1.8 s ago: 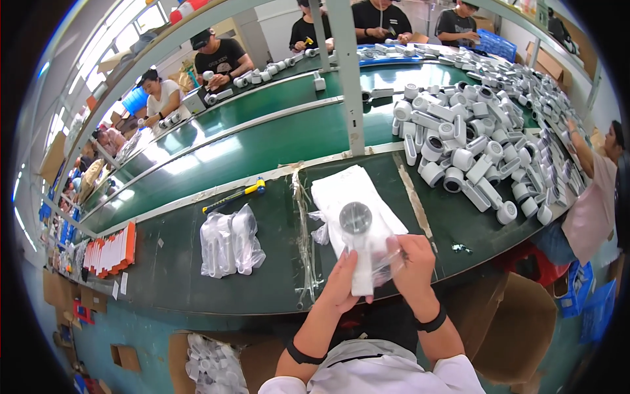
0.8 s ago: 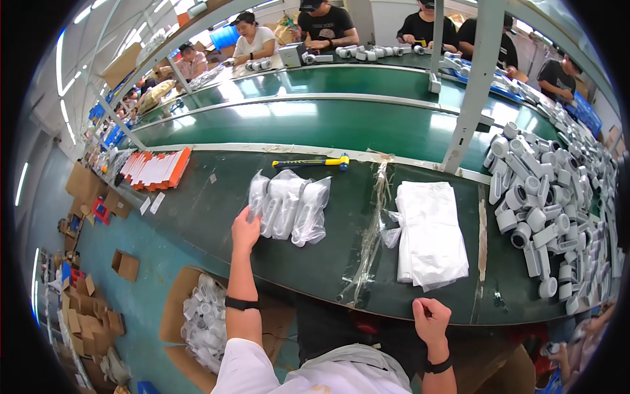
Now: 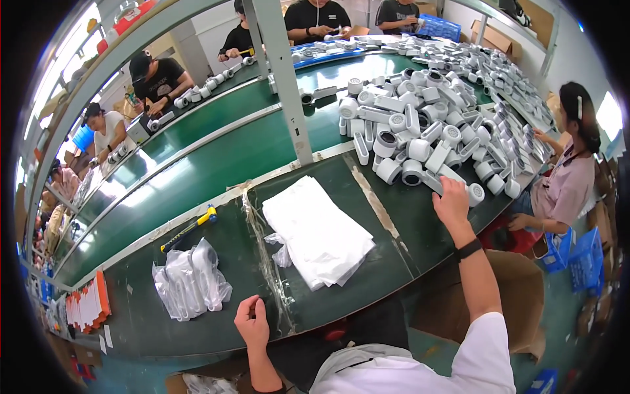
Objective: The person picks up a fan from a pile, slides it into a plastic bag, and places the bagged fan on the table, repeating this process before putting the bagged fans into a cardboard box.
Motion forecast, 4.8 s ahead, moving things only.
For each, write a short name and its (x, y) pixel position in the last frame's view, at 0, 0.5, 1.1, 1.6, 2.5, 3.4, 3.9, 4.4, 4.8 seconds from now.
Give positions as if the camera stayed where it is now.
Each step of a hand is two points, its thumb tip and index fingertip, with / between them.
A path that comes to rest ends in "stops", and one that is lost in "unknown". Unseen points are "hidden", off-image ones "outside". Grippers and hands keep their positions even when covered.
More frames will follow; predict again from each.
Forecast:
white handheld fan: (423, 177) (419, 188) (409, 240) (395, 254) (363, 232) (388, 238) (365, 272) (364, 247) (363, 257)
clear plastic bag: (317, 230) (317, 230) (317, 230) (317, 228) (310, 228) (315, 228) (317, 231) (325, 234) (341, 241)
left hand: (259, 301)/(257, 298) (341, 280)/(335, 267) (337, 254)/(334, 248) (354, 264)/(345, 252) (337, 248)/(337, 244) (332, 241)/(331, 240) (339, 243)/(342, 238) (351, 250)/(350, 242) (349, 249)/(344, 239)
right hand: (435, 194)/(442, 179) (430, 204)/(438, 192) (398, 259)/(400, 240) (387, 263)/(384, 254) (345, 255)/(355, 240) (373, 254)/(379, 243) (377, 280)/(370, 237) (367, 265)/(372, 234) (367, 276)/(374, 238)

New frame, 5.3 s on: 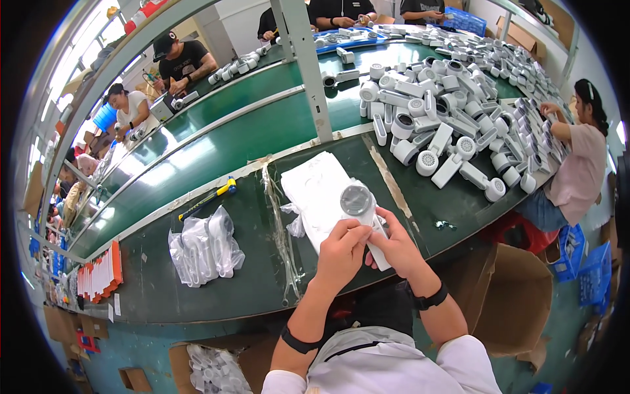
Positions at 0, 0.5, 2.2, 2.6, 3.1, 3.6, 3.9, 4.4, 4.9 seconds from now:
white handheld fan: (366, 221) (369, 215) (341, 232) (336, 231) (331, 235) (350, 222) (343, 220) (335, 220) (281, 250)
clear plastic bag: (358, 207) (369, 213) (344, 226) (341, 226) (337, 232) (350, 218) (343, 220) (335, 224) (281, 245)
left hand: (366, 236)/(369, 230) (349, 252)/(345, 240) (324, 238)/(345, 225) (316, 234)/(336, 224) (315, 235)/(336, 226) (338, 244)/(336, 227) (343, 252)/(328, 232) (305, 241)/(310, 232) (271, 251)/(281, 247)
right hand: (369, 236)/(371, 212) (387, 217)/(364, 213) (365, 228)/(364, 222) (363, 241)/(362, 235) (363, 254)/(363, 249) (351, 259)/(349, 238) (356, 252)/(349, 241) (359, 244)/(351, 240) (343, 261)/(337, 256)

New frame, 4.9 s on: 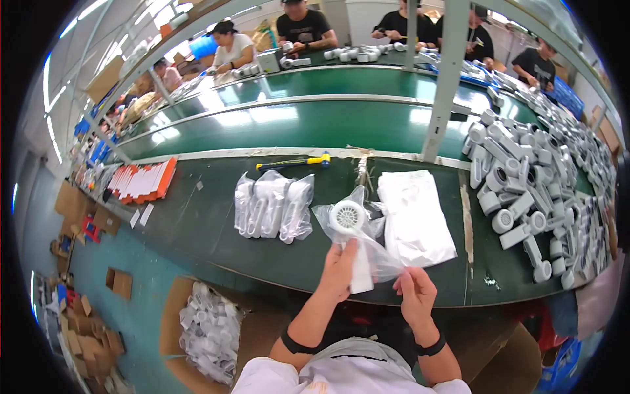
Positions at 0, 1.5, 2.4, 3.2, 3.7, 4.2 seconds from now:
white handheld fan: (353, 240) (295, 205) (304, 198) (309, 200) (304, 202) (300, 199)
clear plastic bag: (356, 236) (297, 205) (305, 198) (310, 200) (305, 203) (301, 199)
left hand: (345, 237)/(353, 238) (287, 228)/(264, 200) (292, 221)/(287, 199) (293, 222)/(291, 203) (288, 226)/(285, 207) (285, 224)/(283, 205)
right hand: (404, 275)/(401, 269) (392, 283)/(394, 284) (401, 277)/(402, 279) (401, 276)/(403, 279) (393, 282)/(394, 283) (390, 283)/(392, 285)

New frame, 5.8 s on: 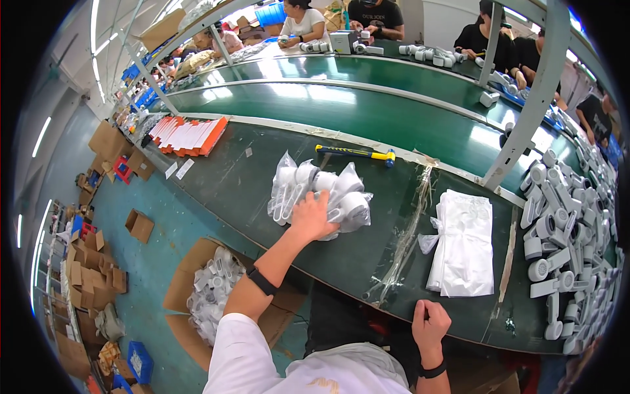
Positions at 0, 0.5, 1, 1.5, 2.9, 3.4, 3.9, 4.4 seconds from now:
white handheld fan: (348, 209) (351, 210) (365, 220) (232, 275) (351, 270) (345, 266) (312, 267) (289, 266)
clear plastic bag: (349, 211) (353, 211) (374, 228) (232, 277) (348, 266) (341, 262) (312, 267) (289, 266)
white handheld fan in a clear bag: (320, 189) (327, 191) (332, 191) (240, 254) (389, 242) (402, 242) (416, 243) (358, 260)
white handheld fan in a clear bag: (343, 189) (350, 189) (362, 195) (217, 246) (370, 241) (380, 243) (390, 239) (375, 258)
left hand: (335, 227)/(324, 195) (341, 224)/(328, 203) (349, 231)/(334, 205) (254, 280)/(233, 263) (365, 280)/(363, 253) (353, 279)/(358, 257) (296, 266)/(341, 248) (286, 271)/(307, 254)

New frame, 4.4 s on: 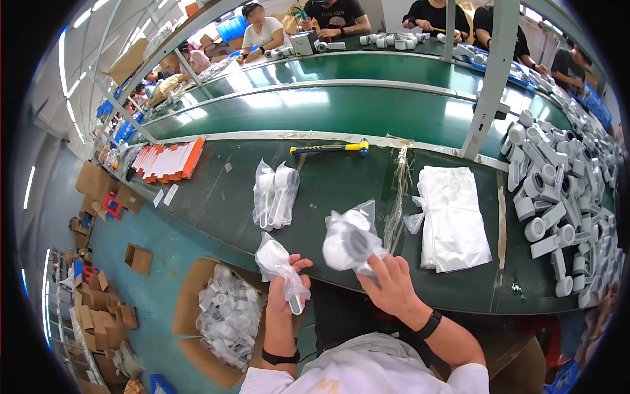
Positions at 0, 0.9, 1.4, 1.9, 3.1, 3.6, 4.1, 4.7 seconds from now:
white handheld fan: (282, 270) (269, 274) (220, 338) (232, 354) hidden hidden hidden hidden
clear plastic bag: (282, 270) (271, 274) (220, 338) (232, 354) hidden hidden hidden hidden
white handheld fan in a clear bag: (345, 251) (357, 247) (392, 232) (391, 229) (347, 241) (346, 237) (346, 236) (218, 290)
white handheld fan in a clear bag: (360, 246) (356, 251) (361, 266) (360, 266) (330, 252) (340, 263) (346, 264) (367, 251)
left hand: (279, 275)/(298, 255) (283, 282)/(276, 265) (229, 332)/(221, 333) (239, 352)/(235, 357) (323, 262)/(343, 244) (347, 281)/(341, 246) (329, 280)/(337, 243) (234, 301)/(205, 291)
right hand: (368, 280)/(364, 276) (364, 290)/(361, 286) (389, 279)/(395, 263) (391, 276)/(396, 259) (349, 296)/(357, 268) (353, 278)/(359, 265) (354, 282)/(356, 263) (371, 271)/(377, 251)

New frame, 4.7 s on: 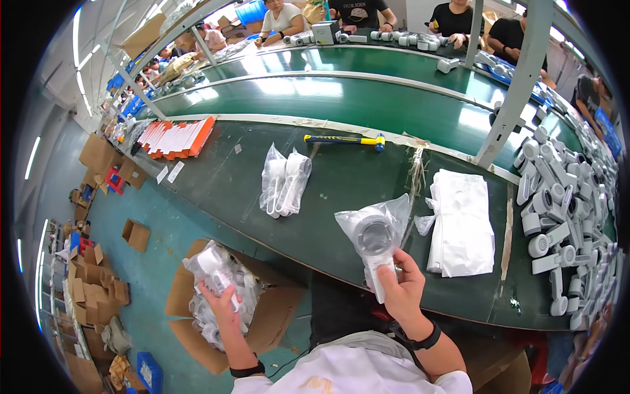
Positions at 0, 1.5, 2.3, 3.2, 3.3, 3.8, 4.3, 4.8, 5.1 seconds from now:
white handheld fan in a clear bag: (217, 274) (214, 322) (206, 315) hidden hidden hidden hidden hidden hidden
white handheld fan in a clear bag: (376, 248) (503, 271) (370, 257) (310, 256) (309, 255) (322, 250) (215, 288) hidden hidden
left hand: (232, 287)/(203, 273) (227, 332)/(205, 326) (203, 316)/(184, 318) (311, 256)/(332, 253) (311, 256)/(332, 252) (324, 259)/(333, 249) (232, 291)/(219, 287) (231, 289)/(214, 276) (255, 241)/(246, 227)
right hand: (378, 268)/(386, 249) (482, 291)/(498, 270) (378, 277)/(384, 258) (355, 286)/(360, 272) (354, 286)/(359, 271) (369, 283)/(368, 279) (384, 275)/(384, 272) (379, 280)/(380, 276) (382, 286)/(382, 280)

